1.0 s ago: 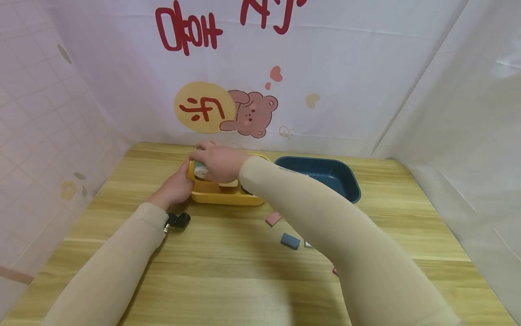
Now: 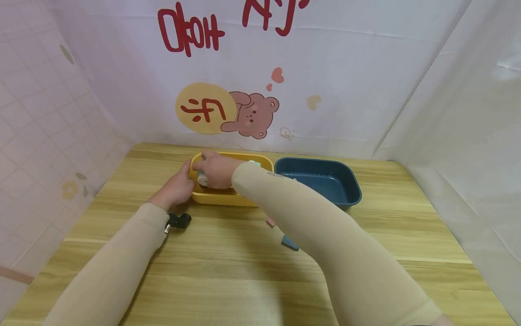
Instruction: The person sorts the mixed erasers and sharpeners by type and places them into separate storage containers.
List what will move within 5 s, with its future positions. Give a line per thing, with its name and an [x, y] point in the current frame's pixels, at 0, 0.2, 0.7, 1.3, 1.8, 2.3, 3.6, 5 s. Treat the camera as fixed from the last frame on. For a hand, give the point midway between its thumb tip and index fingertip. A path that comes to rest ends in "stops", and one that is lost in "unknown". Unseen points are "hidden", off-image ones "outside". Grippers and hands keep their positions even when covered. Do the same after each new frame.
right hand: [199, 177] [200, 178] [203, 176] [204, 177] [207, 175] [217, 164] [341, 154] [355, 181]

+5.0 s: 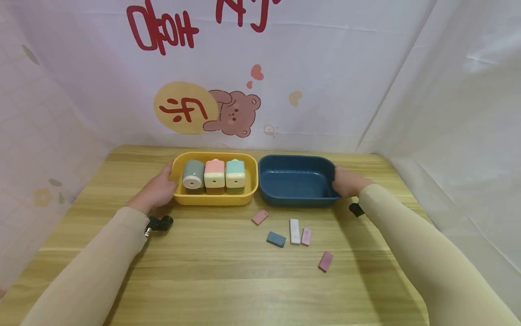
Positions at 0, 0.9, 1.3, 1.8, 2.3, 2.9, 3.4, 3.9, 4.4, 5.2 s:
salmon pink eraser: [260, 217] [260, 217] [260, 217] [260, 217] [260, 217] hidden hidden hidden [266, 216] [275, 189]
left hand: [171, 170] [173, 169] [171, 166] [190, 158] [261, 220] [266, 224] [267, 222] [265, 221] [269, 221] [279, 196]

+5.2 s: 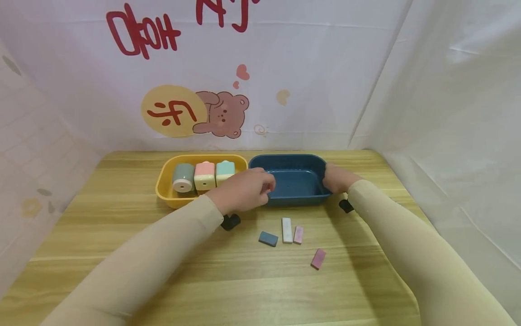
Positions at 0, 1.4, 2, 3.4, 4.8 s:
salmon pink eraser: [266, 188] [282, 158] [283, 161] [274, 180] [271, 181]
left hand: [269, 195] [285, 165] [285, 169] [272, 182] [283, 175]

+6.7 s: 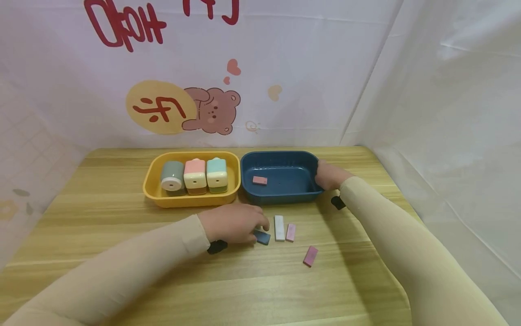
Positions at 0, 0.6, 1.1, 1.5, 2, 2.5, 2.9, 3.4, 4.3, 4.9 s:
blue eraser: [262, 237] [262, 237] [263, 238] [264, 239] [263, 239] [263, 237] [263, 231] [264, 221] [274, 183] [275, 167]
left hand: [262, 238] [261, 238] [261, 239] [262, 242] [263, 240] [265, 237] [266, 233] [268, 225] [276, 190] [278, 172]

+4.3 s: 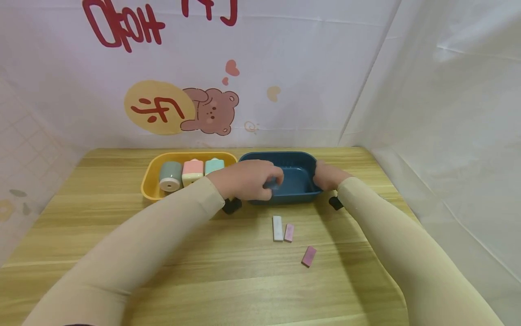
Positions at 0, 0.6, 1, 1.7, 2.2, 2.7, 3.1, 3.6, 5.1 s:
blue eraser: [273, 183] [273, 168] [275, 162] [281, 160] [282, 164] [281, 170] [280, 176] [279, 180] [277, 180]
left hand: [274, 190] [276, 172] [278, 165] [283, 163] [285, 168] [281, 173] [282, 180] stops

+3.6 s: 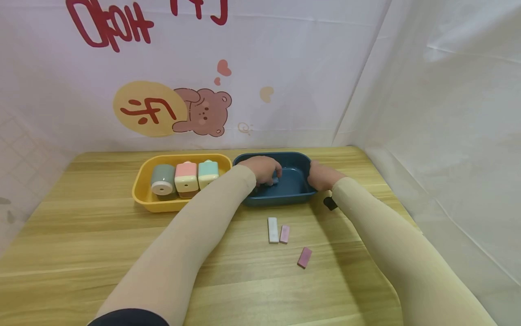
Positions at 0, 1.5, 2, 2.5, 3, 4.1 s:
left hand: [277, 182] [275, 182] [275, 176] [285, 172] [284, 202] [274, 240]

